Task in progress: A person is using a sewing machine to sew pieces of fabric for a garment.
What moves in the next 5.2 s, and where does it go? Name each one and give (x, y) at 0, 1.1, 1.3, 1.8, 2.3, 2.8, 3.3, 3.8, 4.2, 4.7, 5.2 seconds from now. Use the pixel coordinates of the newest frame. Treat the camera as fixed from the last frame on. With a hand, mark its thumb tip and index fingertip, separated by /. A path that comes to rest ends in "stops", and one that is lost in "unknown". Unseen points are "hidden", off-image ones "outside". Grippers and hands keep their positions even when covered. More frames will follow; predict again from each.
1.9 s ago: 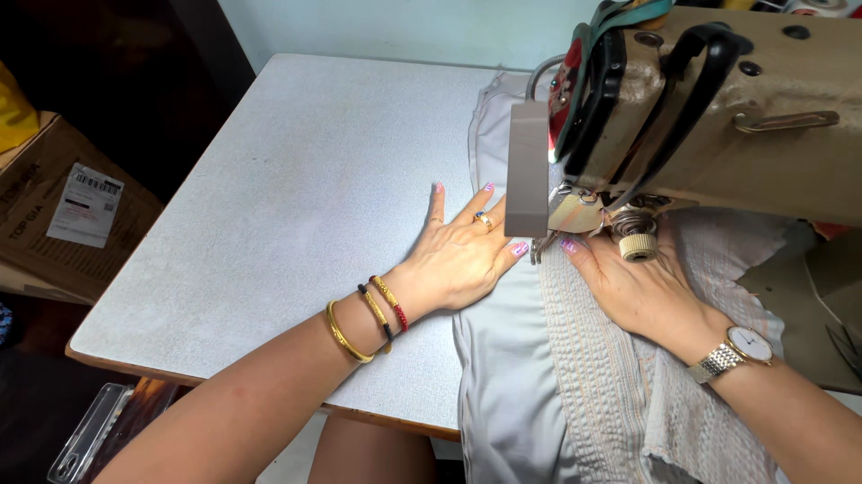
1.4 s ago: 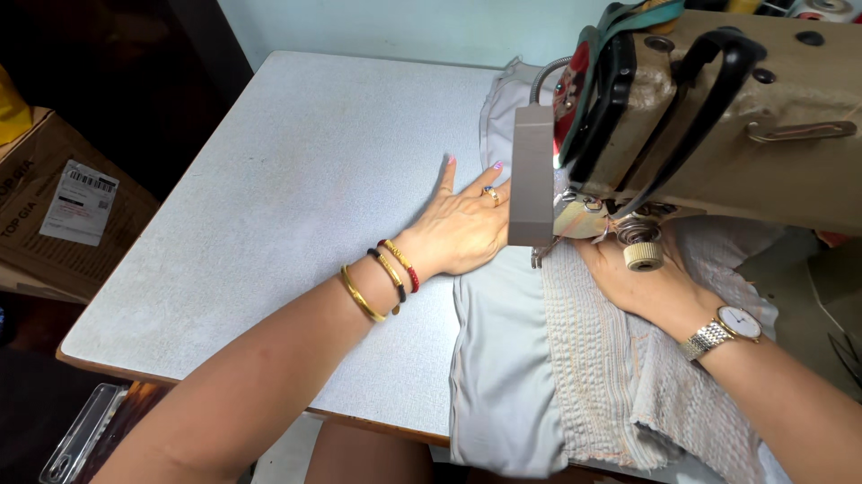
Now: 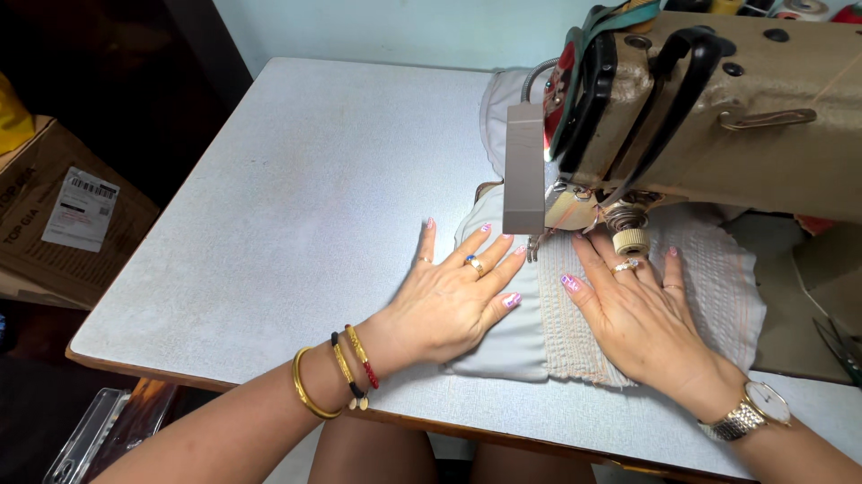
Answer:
light grey smocked fabric garment: (586, 249) (572, 237) (565, 229) (561, 212) (555, 183) (506, 169) (352, 211) (382, 339) (425, 363) (434, 354) (443, 355)
left hand: (516, 300)/(521, 253) (516, 238)/(528, 212) (512, 228)/(527, 204) (510, 212)/(526, 190) (517, 192)/(514, 176) (515, 173)/(510, 166) (417, 260)/(403, 270) (483, 362)/(430, 332) (511, 371)/(522, 295) (527, 376)/(529, 287) (533, 368)/(519, 273)
right hand: (570, 288)/(577, 241) (561, 234)/(574, 215) (558, 221)/(574, 191) (564, 203)/(569, 166) (575, 184)/(574, 153) (607, 194)/(605, 186) (563, 255)/(580, 257) (576, 310)/(596, 259) (571, 338)/(570, 282) (537, 347)/(551, 280) (545, 340)/(550, 271)

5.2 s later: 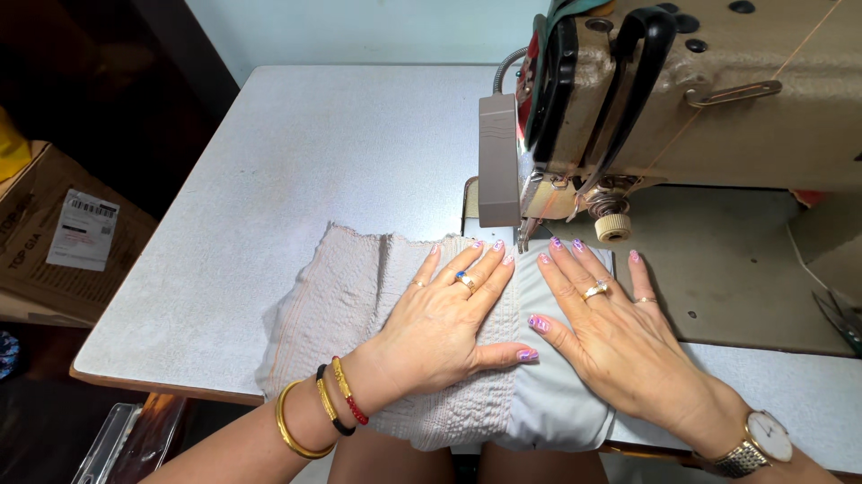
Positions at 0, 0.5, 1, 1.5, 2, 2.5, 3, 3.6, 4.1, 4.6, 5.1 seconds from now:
light grey smocked fabric garment: (438, 350) (443, 348) (450, 344) (450, 337) (446, 327) (434, 325) (433, 324) (431, 312) (433, 305) (431, 294) (425, 297)
left hand: (527, 357)/(509, 263) (529, 333)/(512, 241) (531, 304)/(518, 219) (526, 274)/(524, 205) (532, 249)/(515, 185) (535, 334)/(511, 262) (530, 351)/(510, 254) (530, 315)/(515, 221) (528, 286)/(522, 216) (529, 259)/(534, 201) (526, 335)/(511, 263)
right hand: (539, 329)/(540, 260) (546, 310)/(544, 244) (551, 283)/(544, 226) (549, 252)/(541, 212) (543, 218)/(562, 227) (559, 333)/(551, 282) (568, 330)/(562, 269) (571, 293)/(560, 238) (566, 264)/(557, 226) (565, 229)/(571, 229) (559, 318)/(550, 264)

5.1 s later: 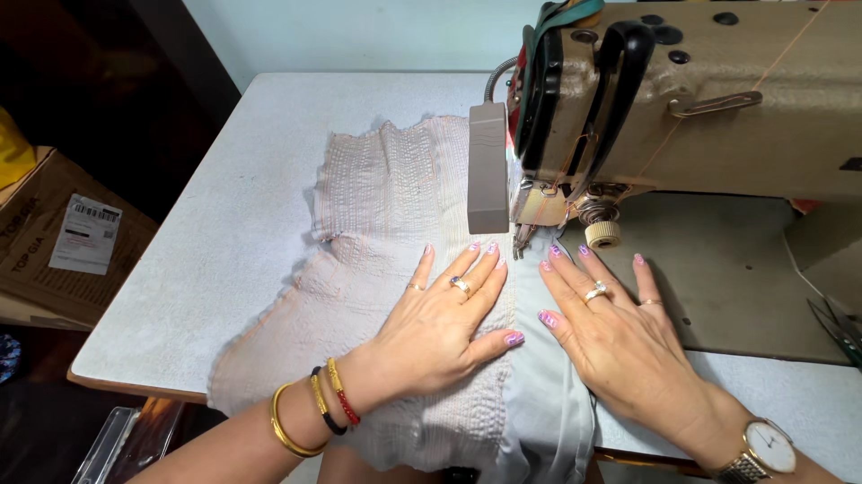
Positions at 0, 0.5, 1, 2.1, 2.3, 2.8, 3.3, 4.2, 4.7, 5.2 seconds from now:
light grey smocked fabric garment: (418, 302) (422, 296) (427, 281) (438, 257) (436, 258) (437, 257) (444, 242) (447, 211) (446, 196) (443, 177)
left hand: (517, 341)/(503, 269) (518, 328)/(503, 249) (518, 297)/(512, 221) (531, 276)/(516, 206) (525, 301)/(513, 243) (511, 342)/(497, 268) (513, 316)/(499, 245) (506, 262)/(506, 223) (508, 235)/(510, 199) (507, 219)/(510, 185)
right hand: (551, 324)/(542, 270) (553, 302)/(545, 253) (552, 273)/(542, 228) (558, 248)/(564, 243) (527, 330)/(534, 271) (547, 337)/(547, 271) (554, 306)/(548, 248) (554, 256)/(546, 220) (547, 222)/(566, 235) (568, 205)/(568, 228)

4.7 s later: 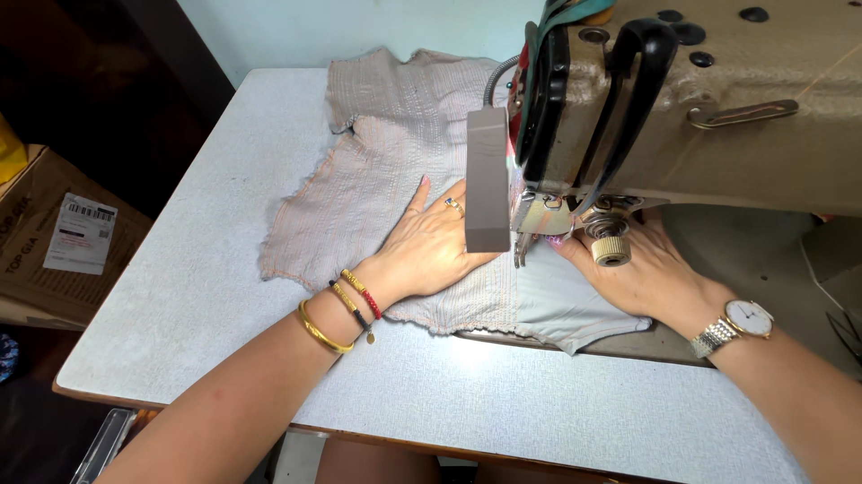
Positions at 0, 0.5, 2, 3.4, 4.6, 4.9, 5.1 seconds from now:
light grey smocked fabric garment: (444, 202) (441, 183) (433, 160) (536, 387) (573, 403) (583, 395) (586, 387)
left hand: (510, 245)/(513, 205) (510, 228)/(513, 190) (485, 219)/(499, 165) (482, 389)/(455, 372) (546, 361)/(495, 269) (545, 356)/(495, 262) (544, 345)/(496, 252)
right hand: (552, 231)/(572, 243) (575, 215)/(574, 239) (557, 234)/(549, 218) (594, 296)/(624, 213) (583, 333)/(554, 275) (587, 320)/(556, 266) (587, 309)/(557, 254)

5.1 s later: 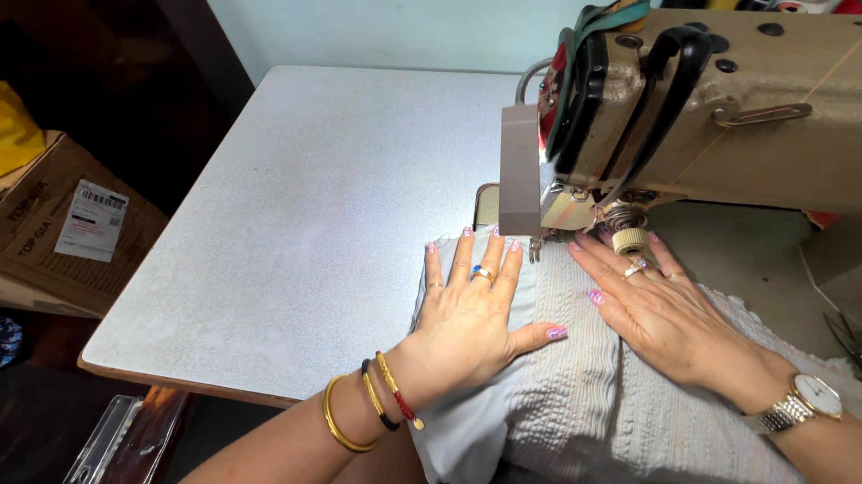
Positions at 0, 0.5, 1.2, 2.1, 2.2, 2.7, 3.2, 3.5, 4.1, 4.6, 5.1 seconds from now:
light grey smocked fabric garment: (599, 374) (605, 358) (615, 335) (633, 340) (634, 341) (634, 333) (632, 329) (631, 320) (632, 317) (629, 316) (620, 306)
left hand: (561, 333)/(515, 246) (561, 304)/(524, 220) (566, 264)/(547, 185) (571, 370)/(524, 271) (570, 372)/(520, 268) (559, 341)/(521, 244) (546, 311)/(540, 216) (542, 293)/(537, 199) (530, 250)/(521, 176) (521, 333)/(522, 301) (511, 306)/(517, 280)
right hand: (601, 301)/(573, 249) (602, 272)/(576, 232) (595, 234)/(592, 222) (592, 317)/(584, 260) (592, 314)/(582, 258) (592, 288)/(581, 238) (590, 259)/(584, 239) (589, 245)/(581, 212) (589, 234)/(578, 205) (574, 324)/(572, 270) (568, 298)/(569, 245)

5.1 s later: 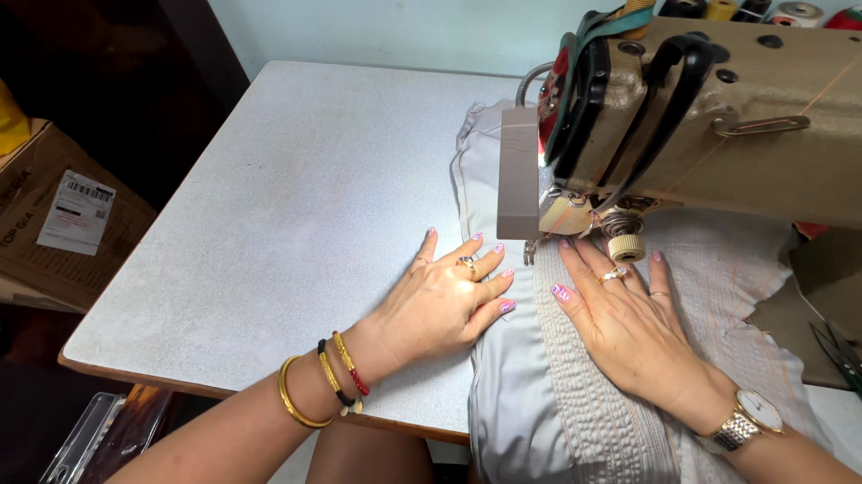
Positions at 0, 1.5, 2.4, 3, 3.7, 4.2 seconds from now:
light grey smocked fabric garment: (613, 309) (600, 284) (594, 268) (587, 256) (584, 249) (575, 242)
left hand: (504, 307)/(511, 281) (520, 327)/(514, 272) (504, 292)/(509, 242) (509, 252)/(517, 211) (504, 311)/(507, 281) (482, 291)/(497, 266)
right hand: (561, 300)/(563, 247) (557, 309)/(560, 259) (558, 295)/(564, 244) (552, 257)/(560, 232) (563, 286)/(570, 247) (562, 274)/(569, 240)

